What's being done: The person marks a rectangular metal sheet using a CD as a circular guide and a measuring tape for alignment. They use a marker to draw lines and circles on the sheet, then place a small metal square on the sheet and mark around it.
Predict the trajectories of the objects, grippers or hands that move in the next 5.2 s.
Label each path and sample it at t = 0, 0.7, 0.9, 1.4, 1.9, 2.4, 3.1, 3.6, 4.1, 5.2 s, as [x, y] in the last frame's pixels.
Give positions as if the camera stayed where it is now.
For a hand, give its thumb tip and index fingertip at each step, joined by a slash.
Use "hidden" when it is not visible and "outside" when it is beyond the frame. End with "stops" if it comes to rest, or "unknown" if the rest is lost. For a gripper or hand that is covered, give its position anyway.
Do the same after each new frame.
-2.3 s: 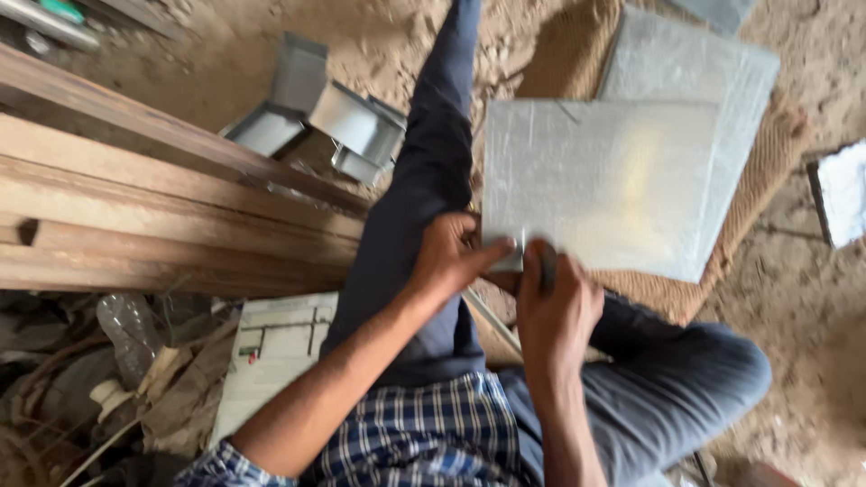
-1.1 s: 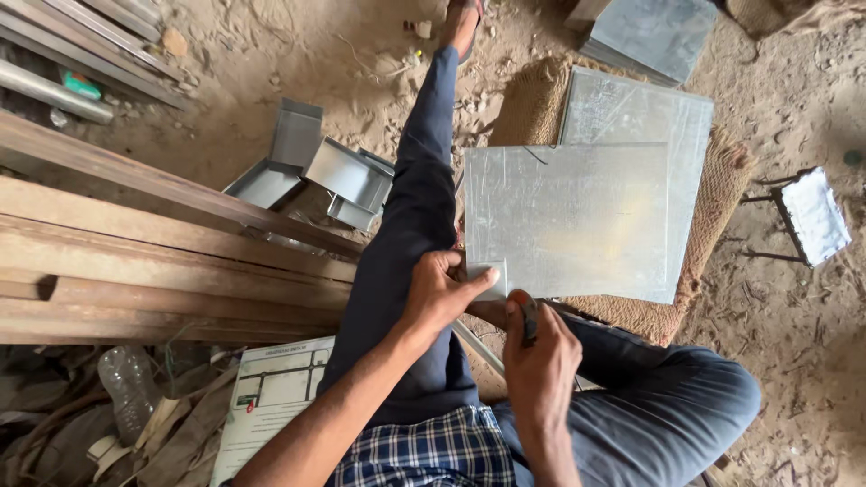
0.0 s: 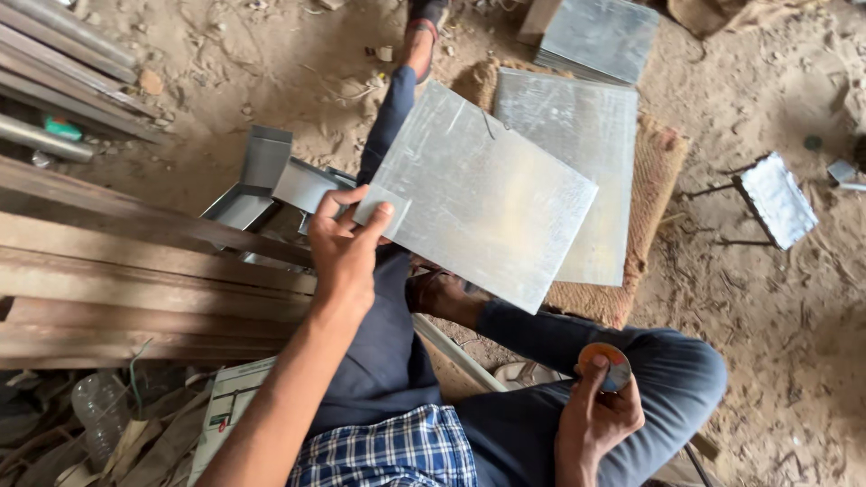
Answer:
rectangular galvanized metal sheet with a black mark: [479, 196] [518, 276] [516, 274] [513, 271] [510, 270] [502, 265] [506, 268] [502, 277] [494, 282] [475, 274]
small metal square: [379, 210] [430, 235] [430, 229] [426, 231] [427, 233] [427, 231] [429, 234] [421, 240] [410, 240] [400, 233]
orange and blue disc: [604, 368] [700, 417] [626, 353] [482, 239] [461, 225] [460, 214] [451, 210] hidden hidden hidden
left hand: [388, 206]/[371, 194] [442, 234]/[433, 216] [440, 233]/[432, 209] [441, 233]/[425, 209] [445, 236]/[431, 223] [446, 232]/[430, 220] [445, 234]/[432, 224] [436, 244]/[430, 229] [418, 242]/[412, 224] [409, 235]/[399, 221]
right hand: [600, 354]/[598, 353] [702, 396]/[674, 399] [627, 346]/[619, 338] [475, 244]/[483, 251] [455, 226]/[464, 236] [457, 226]/[467, 244] [446, 216]/[456, 226] [457, 274]/[456, 248] [448, 257]/[450, 244] [447, 244]/[450, 235]

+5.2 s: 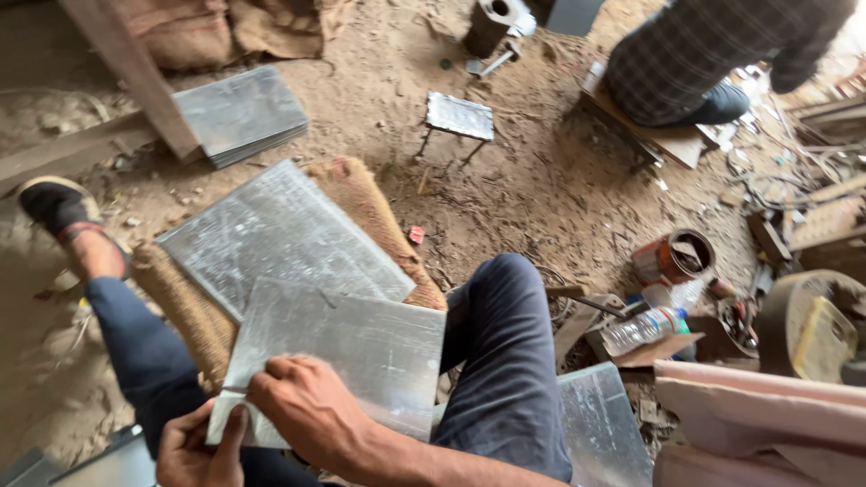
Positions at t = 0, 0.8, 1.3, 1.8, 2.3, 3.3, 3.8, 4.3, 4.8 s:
rectangular galvanized metal sheet with a black mark: [333, 365] [316, 379] [331, 374] [307, 349] [309, 337] [282, 323] stops
small metal square: [230, 419] [209, 431] [184, 453] [142, 438] [315, 480] [314, 433] [302, 439] [300, 438] [314, 431]
orange and blue disc: hidden [473, 323] [459, 326] [456, 331] [453, 334] [450, 333] [449, 333] [448, 328] [448, 322]
left hand: [240, 411]/[218, 411] [213, 412]/[198, 407] [200, 436]/[192, 426] [142, 450]/[159, 422] [311, 479]/[321, 465] [305, 453]/[306, 451] [290, 456]/[270, 445] [292, 451]/[300, 462] [303, 441]/[299, 448]
right hand: [257, 406]/[252, 397] [450, 331]/[461, 318] [428, 331]/[457, 329] [432, 354]/[440, 331] [417, 353]/[440, 330] [452, 349]/[442, 327] [454, 348]/[443, 326] [450, 343]/[441, 322] [451, 335]/[440, 319]

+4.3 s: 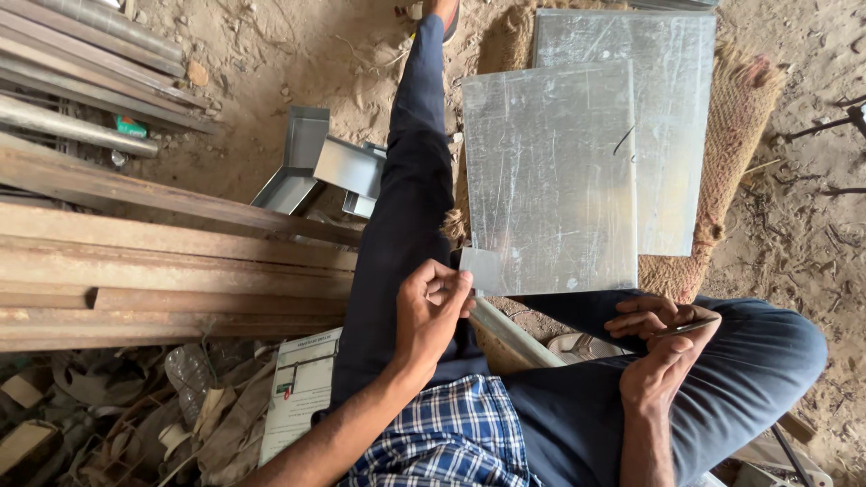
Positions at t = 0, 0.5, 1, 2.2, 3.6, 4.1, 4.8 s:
rectangular galvanized metal sheet with a black mark: [552, 179] [552, 179] [552, 179] [552, 172] [555, 165] [557, 161] [561, 160]
small metal square: [480, 269] [494, 276] [494, 276] [500, 276] [504, 263] stops
orange and blue disc: [683, 329] [688, 324] [691, 328] [547, 263] [616, 296] [539, 272] [544, 290]
left hand: [469, 272]/[465, 284] [482, 275]/[474, 275] [481, 274]/[475, 269] [505, 273]/[498, 275] [512, 257]/[486, 272] [513, 260]/[505, 264] [514, 263]/[506, 267]
right hand: [682, 344]/[672, 314] [687, 338]/[674, 311] [692, 344]/[678, 315] [542, 259]/[557, 250] [603, 299]/[613, 294] [531, 262]/[551, 297] [537, 274]/[552, 310]

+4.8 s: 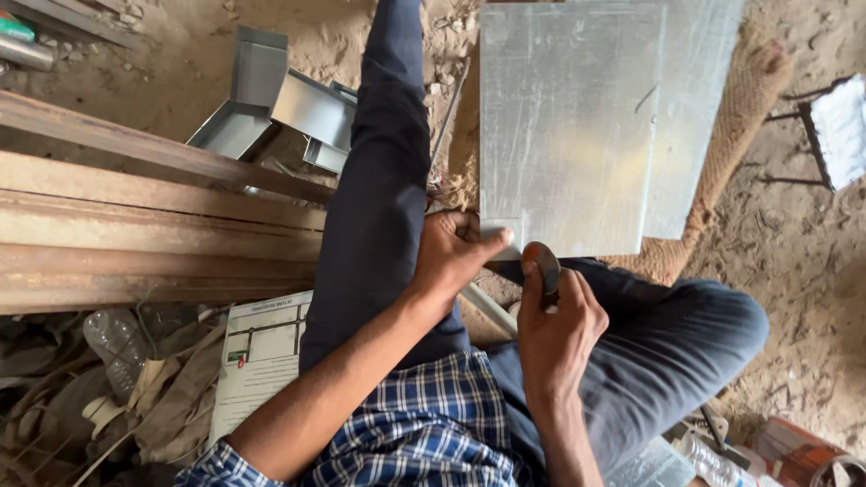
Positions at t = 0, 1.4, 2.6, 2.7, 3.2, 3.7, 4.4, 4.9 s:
rectangular galvanized metal sheet with a black mark: [568, 130] [571, 126] [519, 123] [521, 122] [517, 138] [555, 196] stops
small metal square: [501, 239] [506, 240] [414, 197] [414, 196] [403, 193] [449, 161] [448, 163] [451, 168]
orange and blue disc: [541, 268] [550, 243] [667, 310] [702, 310] [704, 297] [712, 305] [506, 176] [503, 187]
left hand: [507, 236]/[497, 239] [510, 238]/[505, 240] [424, 194]/[419, 184] [420, 194]/[405, 169] [403, 194]/[389, 160] [453, 165]/[448, 146] [460, 169]/[459, 161] [465, 183]/[461, 170]
right hand: [536, 251]/[547, 289] [542, 232]/[555, 270] [669, 305]/[663, 310] [692, 304]/[692, 301] [705, 291]/[701, 285] [712, 304]/[721, 297] [494, 185]/[502, 205] [482, 173]/[494, 201]

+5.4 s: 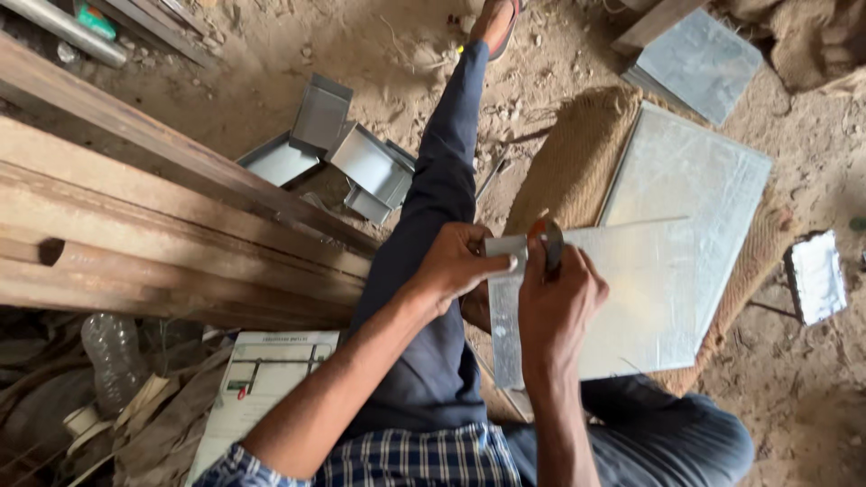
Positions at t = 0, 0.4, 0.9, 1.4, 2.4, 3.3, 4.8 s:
rectangular galvanized metal sheet with a black mark: [595, 300] [595, 302] [587, 297] [621, 257] stops
small metal square: [506, 254] [506, 256] [510, 256] [571, 175] stops
orange and blue disc: [545, 243] [544, 244] [559, 246] [661, 288] stops
left hand: [513, 261]/[507, 259] [511, 263]/[500, 264] [511, 264]/[499, 261] [560, 175]/[550, 161] [446, 245]/[435, 215] [463, 238]/[446, 209] [446, 248]/[436, 223]
right hand: [534, 253]/[538, 279] [534, 251]/[537, 256] [560, 257]/[570, 276] [677, 321]/[741, 307] [491, 339]/[486, 313] [477, 297]/[489, 281] [478, 326]/[497, 314]

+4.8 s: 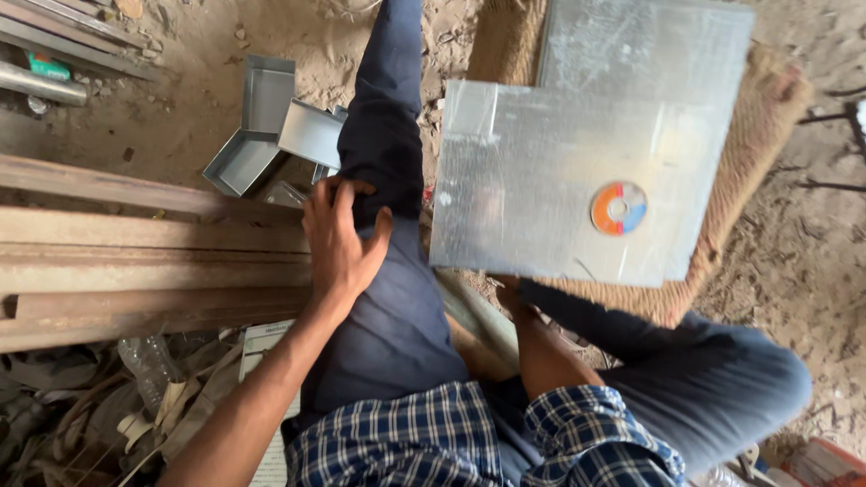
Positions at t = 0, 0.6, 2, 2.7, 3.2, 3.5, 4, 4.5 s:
left hand: [386, 212]/[366, 189] [389, 209]/[364, 181] [509, 301]/[508, 292] [503, 277]/[500, 259] [500, 277]/[498, 272] [502, 282]/[503, 272] [509, 273]/[497, 248] [504, 264]/[487, 226]
right hand: [477, 275]/[498, 258] [464, 272]/[472, 254] [532, 296]/[540, 275] [512, 283]/[533, 245] [517, 287]/[525, 256] [517, 284]/[523, 273] [519, 272]/[532, 259] [517, 270]/[531, 261]

